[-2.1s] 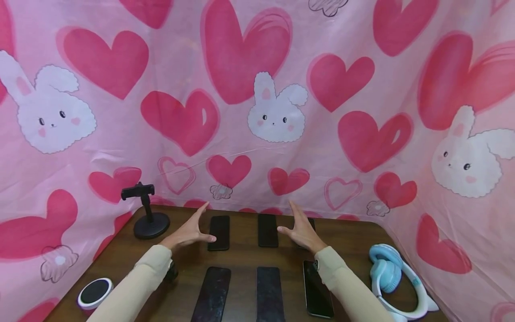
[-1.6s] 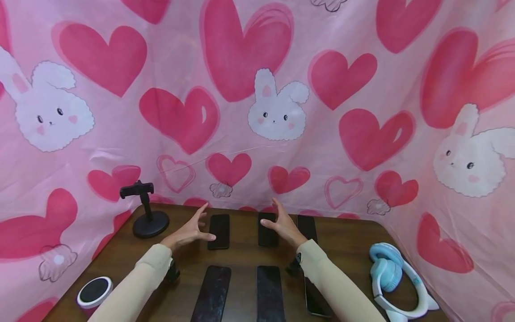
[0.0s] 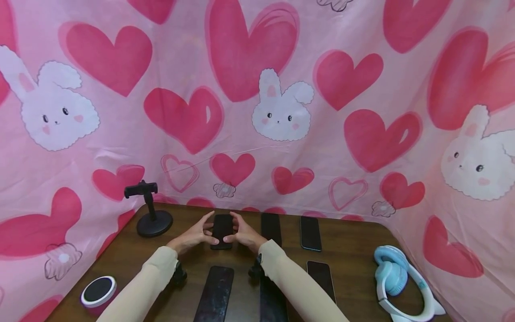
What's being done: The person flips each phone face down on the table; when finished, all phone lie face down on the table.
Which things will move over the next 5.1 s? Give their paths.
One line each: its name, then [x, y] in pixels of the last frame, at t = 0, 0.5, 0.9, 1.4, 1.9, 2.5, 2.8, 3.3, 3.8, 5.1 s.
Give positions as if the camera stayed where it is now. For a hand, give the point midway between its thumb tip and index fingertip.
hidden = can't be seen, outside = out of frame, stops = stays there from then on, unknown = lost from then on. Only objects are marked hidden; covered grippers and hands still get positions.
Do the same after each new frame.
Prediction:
left hand: [214, 228] [213, 226] [212, 221] [216, 224] [224, 229] [223, 229] [221, 228] [218, 226] [213, 226] [239, 211]
right hand: [225, 227] [225, 229] [226, 229] [224, 230] [225, 227] [228, 227] [232, 230] [231, 230] [226, 231] [256, 216]

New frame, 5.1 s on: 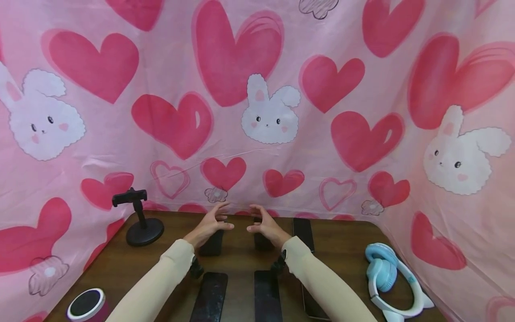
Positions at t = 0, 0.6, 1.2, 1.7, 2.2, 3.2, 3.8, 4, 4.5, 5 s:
left hand: [231, 215] [252, 217] [258, 229] [258, 231] [257, 231] [255, 224] [261, 227] stops
right hand: [248, 219] [271, 212] [272, 225] [269, 229] [270, 229] [265, 228] stops

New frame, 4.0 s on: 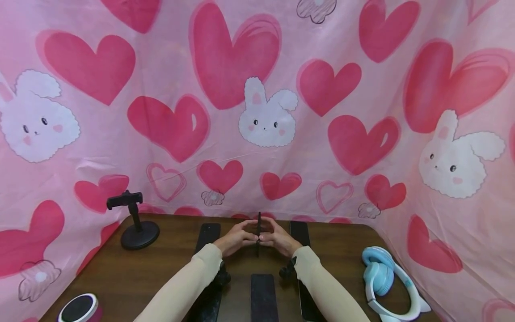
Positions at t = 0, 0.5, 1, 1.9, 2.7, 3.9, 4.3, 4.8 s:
left hand: [258, 232] [257, 231] [259, 232] [251, 231] [249, 232] [258, 227] [275, 228] [290, 231]
right hand: [259, 229] [258, 228] [262, 228] [265, 227] [260, 234] [273, 225] [286, 222] [301, 222]

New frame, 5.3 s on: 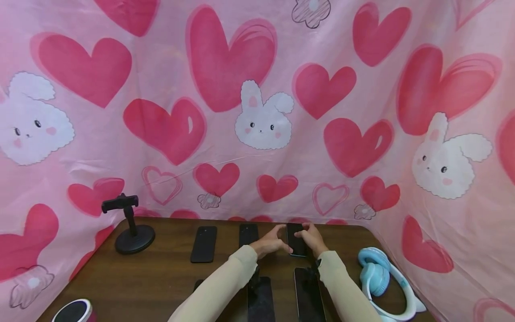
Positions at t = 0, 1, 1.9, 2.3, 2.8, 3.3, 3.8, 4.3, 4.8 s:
light blue smartphone: [297, 240] [286, 239] [285, 236] [286, 236] [286, 235] [287, 236] stops
left hand: [290, 240] [285, 239] [283, 229] [287, 233] [286, 233] [288, 232] [283, 235] [285, 237] [285, 240]
right hand: [300, 230] [292, 232] [287, 232] [288, 229] [288, 228] [292, 227] [294, 230] [295, 234] [294, 236]

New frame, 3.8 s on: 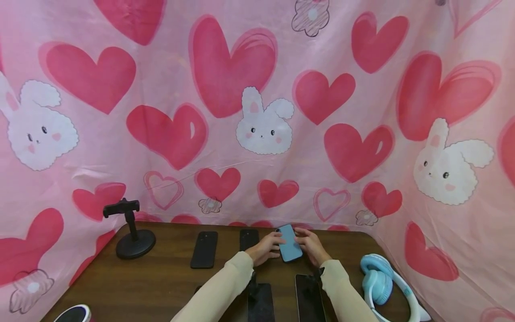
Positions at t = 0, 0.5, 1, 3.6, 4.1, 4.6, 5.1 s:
black smartphone with smudged screen: [199, 289] [199, 289] [199, 289] [202, 307] stops
left hand: [284, 240] [286, 243] [286, 245] [188, 303] [189, 307] [187, 306] [191, 300]
right hand: [295, 235] [296, 239] [295, 241] [210, 313] [208, 313] stops

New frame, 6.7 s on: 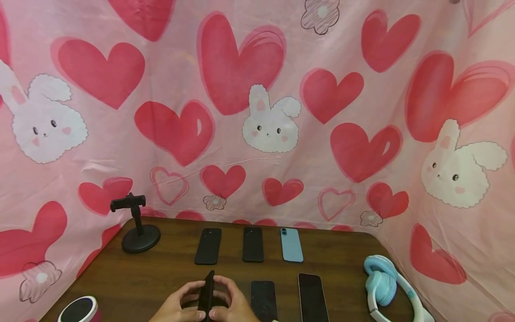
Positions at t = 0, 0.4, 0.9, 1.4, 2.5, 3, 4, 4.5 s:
black smartphone with smudged screen: [207, 298] [204, 299] [202, 299] [197, 297] [195, 302] stops
dark gray smartphone: [264, 302] [264, 302] [264, 302] [264, 302] [264, 302] [264, 302] [262, 303] [253, 300]
left hand: [201, 302] [196, 296] [193, 294] [191, 290] [202, 273] [229, 274] [251, 301] [243, 294]
right hand: [209, 299] [211, 302] [210, 303] [205, 299] [215, 288] [250, 270] [274, 295] [263, 294]

